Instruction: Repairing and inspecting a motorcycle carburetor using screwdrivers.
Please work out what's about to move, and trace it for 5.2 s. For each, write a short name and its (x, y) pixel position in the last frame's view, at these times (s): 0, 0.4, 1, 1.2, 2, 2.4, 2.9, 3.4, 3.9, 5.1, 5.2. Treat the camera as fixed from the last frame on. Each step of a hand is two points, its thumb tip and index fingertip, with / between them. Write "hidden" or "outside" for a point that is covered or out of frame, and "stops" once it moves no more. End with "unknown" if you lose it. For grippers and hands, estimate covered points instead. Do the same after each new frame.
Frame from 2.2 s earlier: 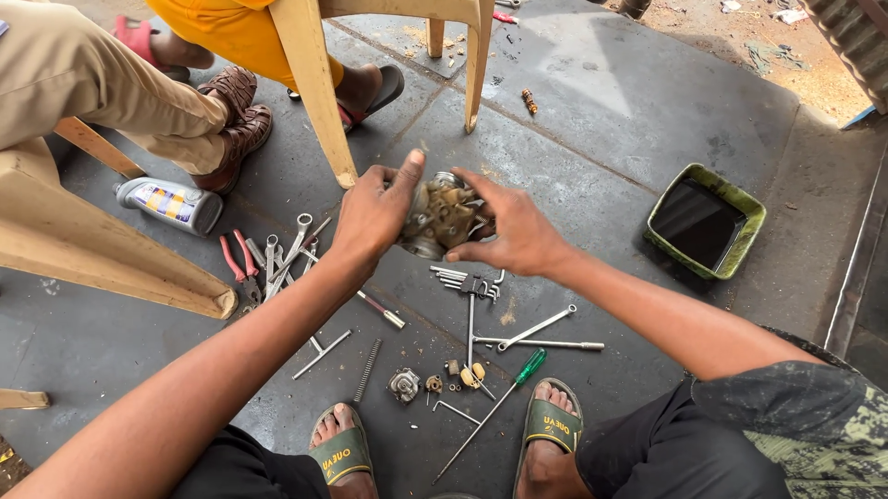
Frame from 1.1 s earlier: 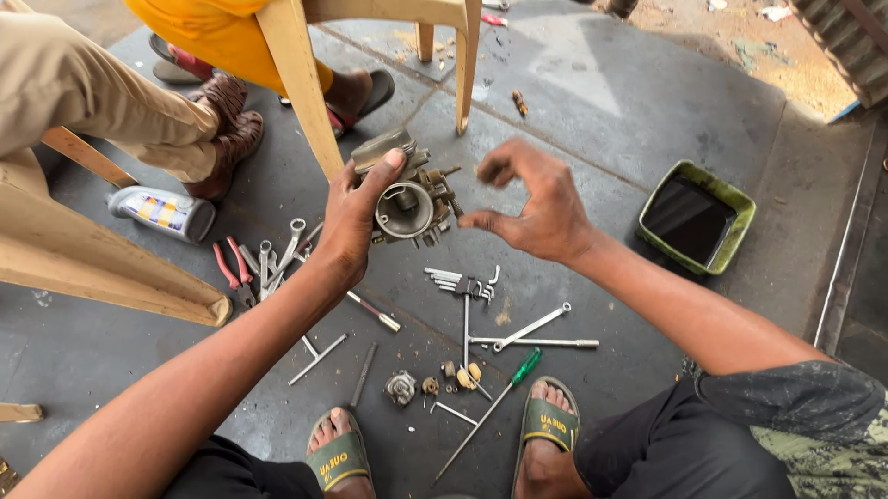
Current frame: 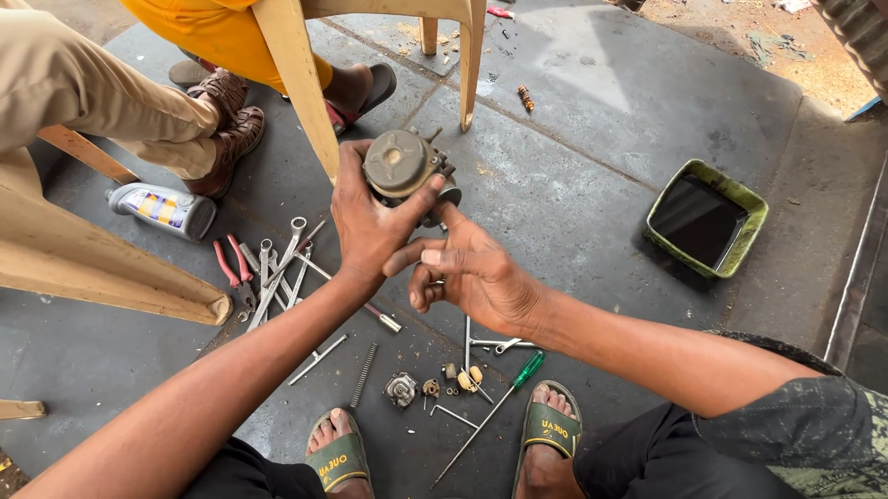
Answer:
metal carburetor body: (408, 177) (413, 175) (421, 180) (427, 186) (421, 184) (429, 184) (431, 188) (432, 187) (429, 188) (403, 176) (401, 176)
left hand: (441, 179)/(386, 155) (441, 175)/(395, 150) (434, 168)/(404, 150) (449, 178)/(412, 164) (440, 170)/(413, 157) (447, 170)/(418, 160) (445, 173)/(423, 159) (442, 168)/(426, 165) (441, 168)/(422, 161) (425, 162)/(389, 143) (424, 159)/(390, 143)
right hand: (431, 256)/(415, 195) (452, 247)/(425, 198) (429, 284)/(426, 193) (452, 284)/(442, 194) (460, 268)/(442, 201) (455, 260)/(444, 204) (451, 250)/(442, 200) (454, 260)/(439, 210) (458, 253)/(442, 205) (443, 220)/(430, 212) (446, 217)/(426, 207)

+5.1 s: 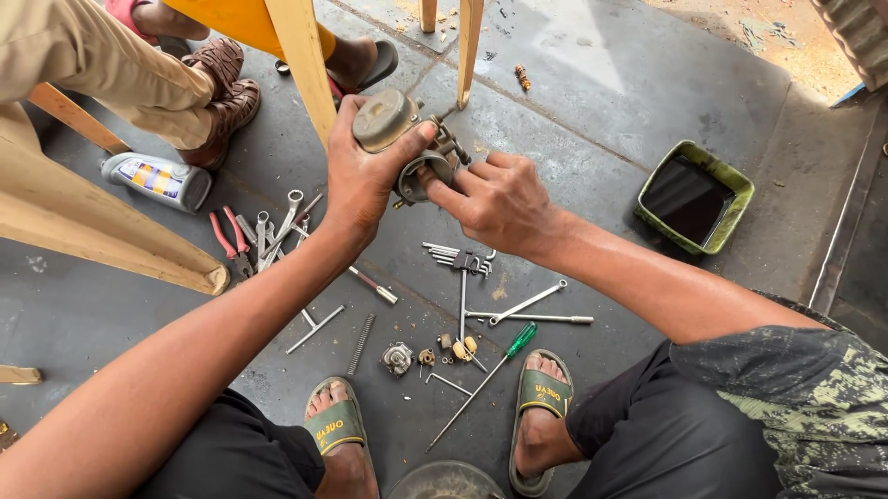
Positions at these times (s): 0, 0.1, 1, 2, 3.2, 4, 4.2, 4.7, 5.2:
metal carburetor body: (405, 144) (403, 144) (416, 168) (418, 184) (423, 197) (414, 196) (411, 194) (410, 198) (398, 176)
left hand: (428, 128)/(392, 110) (427, 125)/(393, 110) (437, 182)/(422, 127) (443, 209)/(428, 143) (450, 245)/(427, 162) (422, 204)/(424, 155) (413, 196)/(421, 152) (412, 194)/(419, 155) (393, 127)/(410, 139)
right hand: (444, 190)/(431, 182) (447, 187)/(427, 177) (501, 150)/(496, 126) (479, 178)/(483, 169) (479, 187)/(493, 186) (478, 184)/(483, 171) (462, 226)/(456, 199) (453, 257)/(445, 205) (455, 219)/(464, 143)

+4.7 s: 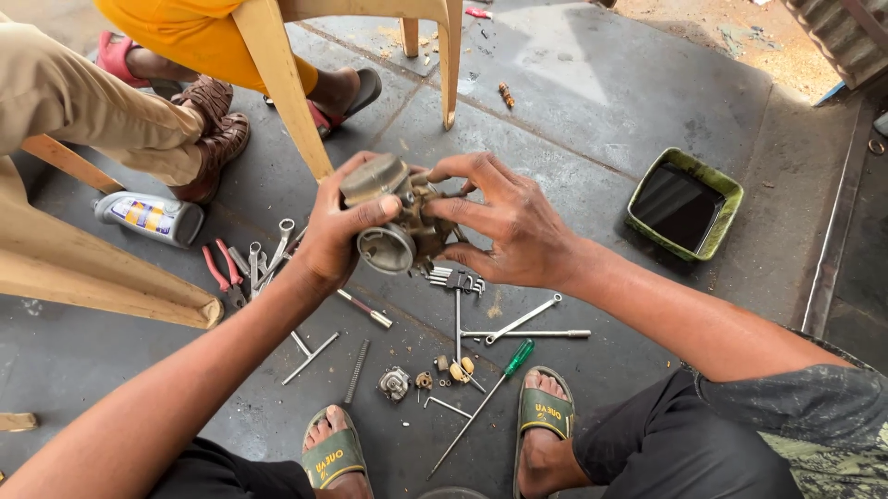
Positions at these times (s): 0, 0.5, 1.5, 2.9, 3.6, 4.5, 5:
metal carburetor body: (393, 212) (381, 190) (387, 189) (395, 240) (392, 237) (386, 229) (386, 229)
yellow carburetor float: (461, 369) (461, 369) (461, 369) (461, 347) (455, 342) (445, 364) (445, 364)
thin hooked metal rod: (473, 381) (473, 381) (473, 381) (468, 362) (449, 319) stops
left hand: (393, 209)/(402, 169) (372, 143)/(392, 154) (379, 158)/(379, 141) (419, 258)/(403, 205) (418, 254)/(400, 202) (411, 244)/(394, 192) (411, 244)/(395, 191)
right hand: (439, 268)/(428, 217) (439, 230)/(442, 156) (432, 258)/(446, 266) (458, 347)/(465, 341) (466, 333)/(454, 338) (462, 362)/(461, 359) (440, 350)/(447, 336)

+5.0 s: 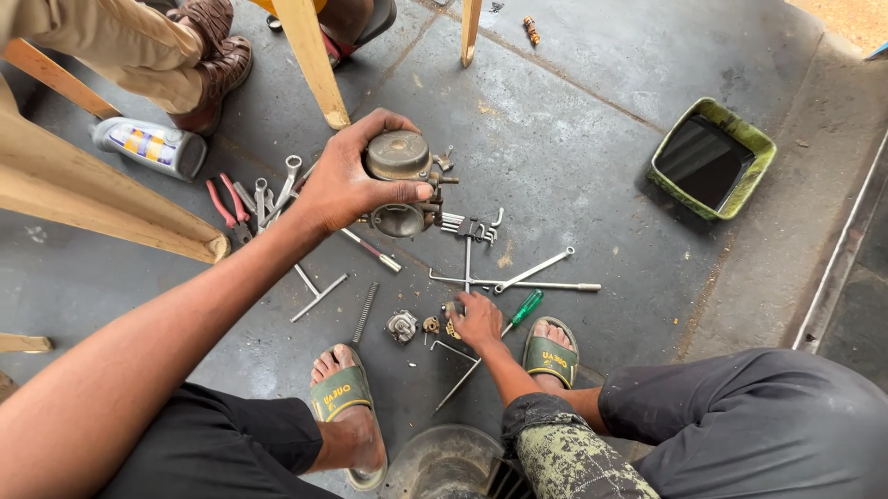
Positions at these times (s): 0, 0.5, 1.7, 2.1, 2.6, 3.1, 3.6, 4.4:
metal carburetor body: (402, 182) (403, 176) (404, 164) (411, 170) (415, 177) (422, 183) (438, 198) (441, 195)
short coiled return spring: (450, 308) (453, 292) (492, 138) (491, 146) (479, 148) (487, 154) (522, 137) (554, 141)
left hand: (429, 199)/(413, 140) (430, 190)/(414, 134) (433, 187)/(413, 120) (443, 208)/(421, 121) (453, 225)/(431, 129) (459, 235)/(439, 134) (453, 253)/(456, 206) (460, 241)/(470, 257)
right hand: (449, 313)/(456, 299) (455, 297)/(459, 289) (505, 164)/(491, 130) (497, 181)/(487, 147) (486, 184)/(478, 162) (489, 162)/(496, 195) (505, 165)/(497, 161) (520, 166)/(517, 207)

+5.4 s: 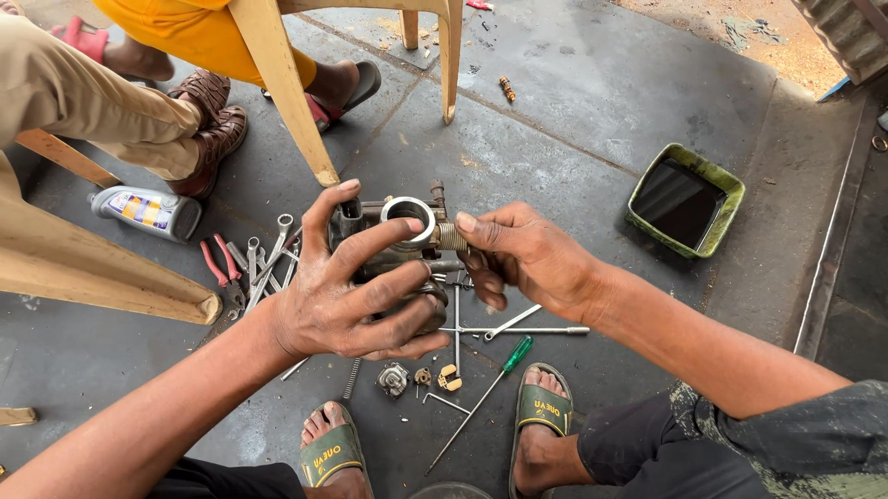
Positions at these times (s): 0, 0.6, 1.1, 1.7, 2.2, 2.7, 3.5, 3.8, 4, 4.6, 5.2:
metal carburetor body: (404, 255) (408, 252) (411, 250) (436, 243) (421, 247) (424, 252) (421, 257) (417, 260) (411, 279) (408, 298) (413, 294)
short coiled return spring: (452, 236) (456, 222) (455, 213) (479, 207) (472, 208) (472, 211) (468, 216) (463, 220) (455, 238) (444, 268) (447, 268)
left hand: (451, 338)/(424, 306) (454, 330)/(419, 279) (460, 322)/(415, 263) (485, 318)/(440, 254) (283, 251)/(304, 218) (291, 291)/(301, 264) (286, 311)/(290, 290) (283, 294)/(285, 273) (413, 213)/(409, 168) (439, 248)/(421, 243) (447, 248)/(410, 242)
right hand: (467, 214)/(474, 265) (468, 254)/(464, 213) (465, 251)/(455, 194) (470, 223)/(471, 187) (461, 226)/(458, 189) (462, 232)/(460, 194) (459, 238)/(454, 201) (452, 241)/(449, 203) (447, 258)/(442, 217) (454, 285)/(438, 247) (463, 279)/(461, 248)

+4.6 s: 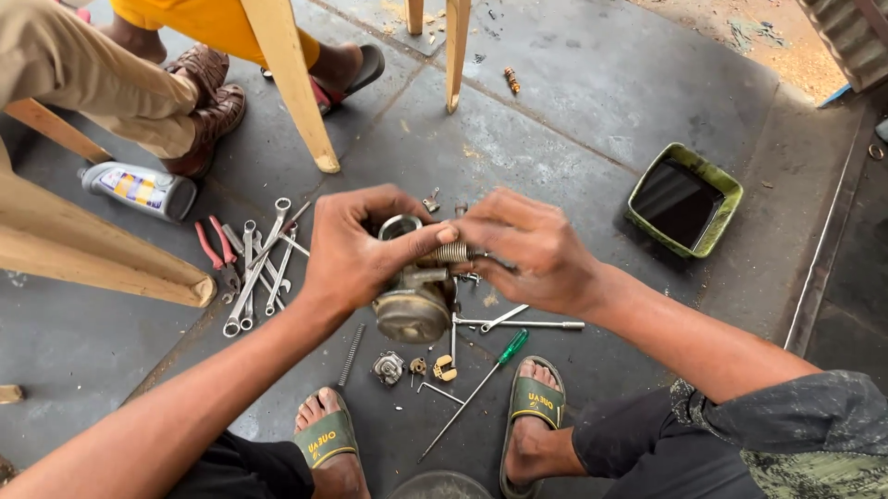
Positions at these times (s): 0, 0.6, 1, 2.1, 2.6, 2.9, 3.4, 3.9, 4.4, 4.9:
metal carburetor body: (413, 280) (419, 276) (417, 275) (420, 273) (412, 281) (415, 287) (435, 278) (429, 277) (410, 270) (405, 273)
short coiled return spring: (451, 251) (454, 251) (454, 250) (459, 248) (452, 255) (448, 258) (444, 257) (444, 248) (425, 250) (422, 252)
left hand: (446, 230)/(428, 225) (455, 231)/(417, 223) (450, 228)/(417, 224) (456, 268)/(448, 217) (454, 277)/(443, 221) (458, 281)/(431, 241) (450, 272)/(429, 235) (447, 268)/(424, 229) (433, 269)/(406, 228) (428, 276)/(403, 234)
right hand: (460, 269)/(446, 228) (469, 263)/(469, 231) (447, 274)/(465, 236) (464, 247)/(484, 258) (457, 259)/(472, 272) (452, 259)/(467, 272) (454, 262)/(473, 256) (464, 268)/(458, 230) (499, 292)/(495, 273) (452, 348)/(450, 338)

